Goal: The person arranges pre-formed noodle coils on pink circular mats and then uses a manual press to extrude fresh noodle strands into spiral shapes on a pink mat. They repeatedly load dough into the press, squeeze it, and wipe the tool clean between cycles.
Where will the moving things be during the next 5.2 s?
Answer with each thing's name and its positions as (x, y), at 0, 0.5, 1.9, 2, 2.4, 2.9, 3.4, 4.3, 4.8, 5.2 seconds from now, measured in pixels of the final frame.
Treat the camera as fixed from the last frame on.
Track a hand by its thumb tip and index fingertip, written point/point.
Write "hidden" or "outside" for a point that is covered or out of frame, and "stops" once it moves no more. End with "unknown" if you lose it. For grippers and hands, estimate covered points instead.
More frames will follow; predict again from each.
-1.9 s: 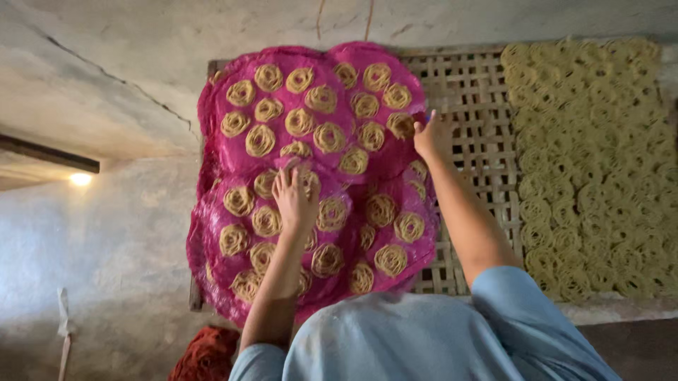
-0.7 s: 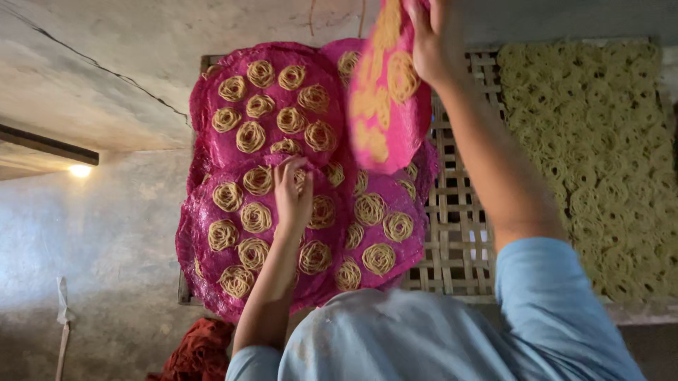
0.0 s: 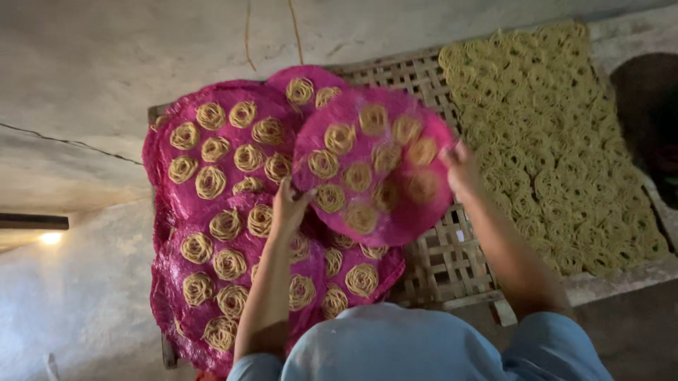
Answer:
round pink mat: (373, 167) (385, 159) stops
yellow noodle coil: (407, 128) (409, 131) (444, 48) stops
yellow noodle coil: (373, 119) (380, 120) (425, 99) (431, 99) (440, 74) (447, 68) stops
yellow noodle coil: (339, 138) hidden (352, 131) (352, 131) (354, 130) (369, 120) (443, 93) (457, 90) stops
yellow noodle coil: (422, 151) (423, 160) (423, 160) (423, 160) (423, 160) (423, 160) (423, 160) (462, 140) (458, 113) (466, 109)
yellow noodle coil: (386, 159) (397, 148) (397, 148) (397, 148) (397, 148) (397, 148) (397, 148) (397, 148) (395, 152) (443, 161)
yellow noodle coil: (388, 196) (395, 181) stops
yellow noodle coil: (358, 177) (368, 163) stops
yellow noodle coil: (361, 217) (368, 204) stops
yellow noodle coil: (329, 198) hidden (337, 185) stops
left hand: (310, 185)/(299, 170) (371, 133)/(365, 128) (416, 97)/(411, 96) (425, 99)/(422, 92) (353, 132)/(342, 123) (378, 122)/(376, 123) (423, 152)/(417, 133) (440, 145)/(435, 135) (385, 156)/(385, 142) (444, 165)/(436, 155)
right hand: (447, 143)/(452, 136) (415, 144)/(411, 140) (423, 82)/(422, 87) (426, 92)/(421, 94) (441, 71)/(442, 50) (420, 94)/(420, 96) (452, 82)/(446, 77) (470, 136)/(463, 136) (464, 112)/(470, 94) (451, 150)/(440, 159)

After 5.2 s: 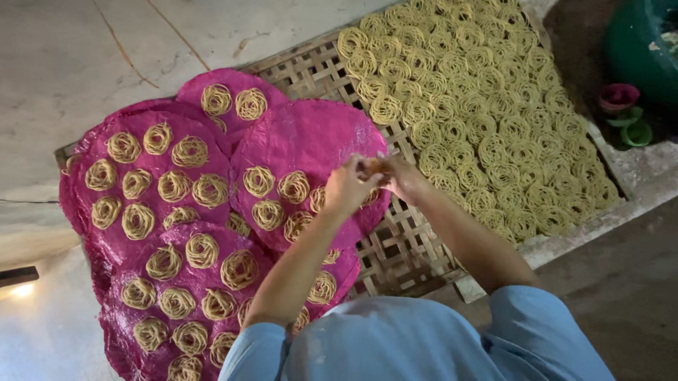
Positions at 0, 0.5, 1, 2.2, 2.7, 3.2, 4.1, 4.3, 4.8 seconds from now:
yellow noodle coil: (371, 169) (391, 130) (395, 130) hidden hidden hidden hidden hidden hidden
yellow noodle coil: (369, 196) (365, 190) (392, 200) (406, 156) (406, 156) (406, 156) hidden hidden hidden
yellow noodle coil: (320, 200) (320, 200) (320, 200) (391, 199) (408, 180) (412, 185) (412, 185) (412, 185) hidden
yellow noodle coil: (293, 187) (293, 187) (293, 187) (293, 187) (295, 189) (371, 225) (422, 209) stops
yellow noodle coil: (300, 226) (300, 226) (300, 226) (300, 226) (300, 226) (300, 226) (320, 236) (381, 248) (430, 235)
left hand: (371, 176)/(363, 165) (355, 189)/(350, 173) (387, 196)/(380, 188) (319, 201)/(313, 184) (288, 191)/(282, 179) (371, 239)/(357, 213) (334, 248)/(328, 239) (352, 254)/(350, 238) (267, 216)/(258, 212)
right hand: (379, 154)/(370, 165) (392, 130)/(389, 115) (401, 180)/(392, 187) (394, 193)/(392, 182) (414, 183)/(419, 163) (396, 207)/(391, 202) (404, 231)/(401, 225) (398, 245)/(390, 236) (435, 236)/(448, 224)

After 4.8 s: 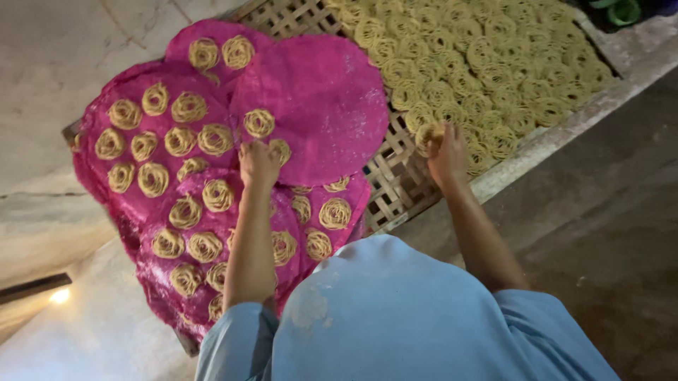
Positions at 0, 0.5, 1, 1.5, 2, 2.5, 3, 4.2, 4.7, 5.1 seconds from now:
round pink mat: (309, 110) (309, 110) (309, 110) (309, 110) (308, 113) (310, 113) (270, 121) (499, 22) stops
round pink mat: hidden hidden hidden hidden hidden hidden (322, 86) (312, 102) (289, 112) (290, 119)
yellow noodle coil: (278, 152) (403, 163) (438, 158) (440, 161) (440, 161) hidden hidden hidden hidden hidden
yellow noodle coil: (258, 123) (258, 123) (258, 125) (381, 171) (448, 176) hidden hidden hidden hidden hidden
yellow noodle coil: hidden hidden hidden hidden hidden hidden hidden (302, 42) outside outside
yellow noodle coil: hidden hidden hidden hidden hidden hidden hidden (272, 61) (248, 70) (255, 73)
yellow noodle coil: hidden hidden hidden hidden hidden hidden hidden (301, 61) (274, 63) (278, 61)
yellow noodle coil: hidden hidden hidden hidden hidden hidden hidden (358, 86) (333, 91) (338, 98)
yellow noodle coil: hidden hidden hidden hidden hidden hidden hidden (313, 105) (290, 110) (290, 111)
yellow noodle coil: hidden hidden hidden hidden hidden hidden hidden (353, 122) (329, 129) (332, 134)
yellow noodle coil: hidden hidden hidden hidden hidden hidden hidden (327, 143) (303, 150) (305, 149)
yellow noodle coil: hidden hidden hidden hidden hidden hidden hidden (293, 141) (268, 149) (266, 145)
yellow noodle coil: hidden hidden hidden hidden hidden hidden hidden (263, 124) (237, 131) (235, 133)
yellow noodle coil: hidden hidden hidden hidden hidden hidden hidden (278, 94) (254, 100) (254, 99)
left hand: (273, 152)/(264, 149) (325, 148)/(320, 136) (254, 129)/(244, 118) (380, 183)/(371, 168) (349, 157)/(345, 144) (333, 163)/(330, 154) (249, 163)/(242, 154) (236, 103)/(234, 104) (202, 112)/(202, 114) (250, 77)/(240, 82)
right hand: (434, 134)/(445, 122) (405, 163)/(399, 159) (445, 160)/(455, 142) (397, 163)/(388, 159) (452, 175)/(463, 157) (381, 113)/(392, 89) (277, 123)/(264, 107) (314, 47)/(307, 46) outside outside

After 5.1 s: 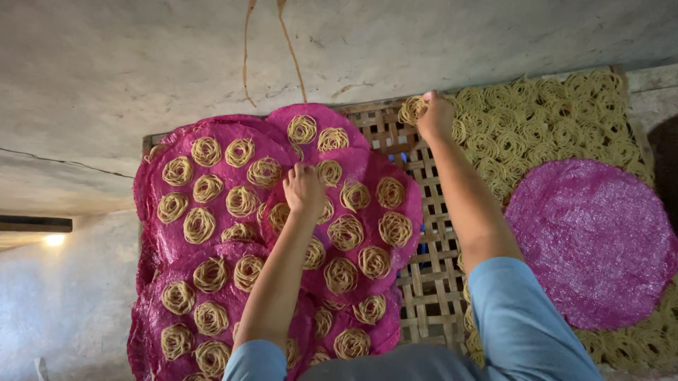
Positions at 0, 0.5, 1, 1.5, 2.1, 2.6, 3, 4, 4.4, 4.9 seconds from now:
yellow noodle coil: (328, 173) (376, 164) (418, 133) (423, 130) stops
yellow noodle coil: (390, 192) (390, 192) (392, 195) (408, 186) (424, 153) stops
yellow noodle coil: (355, 196) (355, 196) (355, 196) (355, 196) (356, 198) (358, 196) (403, 205) (433, 181) stops
yellow noodle coil: (394, 229) (394, 229) (394, 229) (394, 229) (394, 229) (394, 229) (394, 229) (420, 239) (434, 203) (439, 211)
yellow noodle coil: (345, 232) (345, 232) (345, 232) (345, 232) (345, 232) (345, 232) (345, 232) (345, 232) (348, 234) (380, 257)
left hand: (322, 176)/(311, 174) (370, 161)/(366, 157) (385, 197)/(387, 178) (415, 193)/(406, 182) (350, 195)/(342, 187) (354, 194)/(346, 176) (407, 212)/(398, 187) (421, 253)/(412, 230) (337, 239)/(335, 218) (375, 260)/(371, 255)
right hand: (420, 104)/(425, 95) (386, 145)/(381, 158) (421, 127)/(422, 117) (423, 173)/(424, 187) (430, 152)/(425, 134) (395, 203)/(395, 193) (406, 187)/(399, 193) (427, 229)/(414, 230) (438, 206)/(444, 193) (409, 245)/(400, 245)

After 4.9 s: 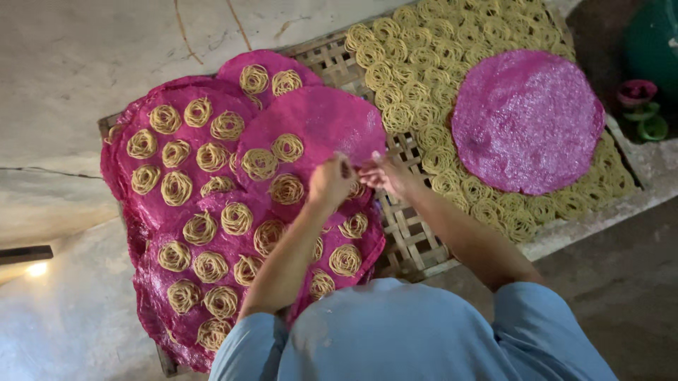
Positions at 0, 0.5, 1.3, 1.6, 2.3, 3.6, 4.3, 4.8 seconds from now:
round pink mat: (311, 159) (311, 159) (311, 159) (311, 159) (311, 159) (311, 159) (367, 165) (376, 164)
yellow noodle coil: (355, 173) (397, 143) (404, 143) (404, 143) hidden hidden hidden hidden
yellow noodle coil: (355, 187) (353, 185) (397, 180) (406, 163) (412, 166) (412, 166) hidden hidden
yellow noodle coil: (322, 200) (322, 200) (322, 200) (323, 204) (383, 210) (417, 186) hidden hidden
yellow noodle coil: (286, 189) (286, 189) (286, 189) (286, 189) (286, 189) (416, 211) (424, 212) (424, 212)
yellow noodle coil: (258, 164) (258, 164) (258, 164) (258, 164) (258, 164) (260, 165) (352, 227) (397, 239)
left hand: (350, 172)/(346, 170) (345, 185)/(343, 166) (350, 205)/(346, 188) (323, 210)/(318, 190) (344, 215)/(343, 202) (256, 170)/(245, 146) (354, 231)/(348, 220) (343, 214)/(340, 206)
right hand: (378, 154)/(371, 158) (402, 138)/(404, 127) (398, 176)/(392, 170) (411, 162)/(410, 147) (384, 208)/(383, 209) (421, 214)/(425, 201) (367, 222)/(357, 221) (406, 245)/(404, 239)

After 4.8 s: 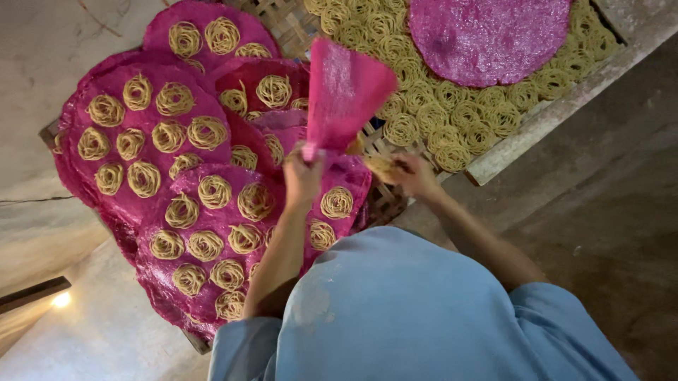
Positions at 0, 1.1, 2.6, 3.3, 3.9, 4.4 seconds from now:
round pink mat: (488, 21) (488, 21) (488, 21) (515, 14) outside outside
round pink mat: (341, 93) (316, 121) (320, 137) (390, 78) outside outside
yellow noodle coil: (383, 167) (445, 141) hidden hidden hidden hidden
yellow noodle coil: hidden (368, 199) (430, 177) hidden hidden hidden
left hand: (320, 154)/(315, 147) (373, 205)/(370, 188) (343, 199)/(334, 182) (400, 132)/(390, 127) outside outside
right hand: (393, 168)/(390, 163) (437, 156)/(438, 157) (472, 139)/(484, 131) (575, 22)/(581, 18) outside outside

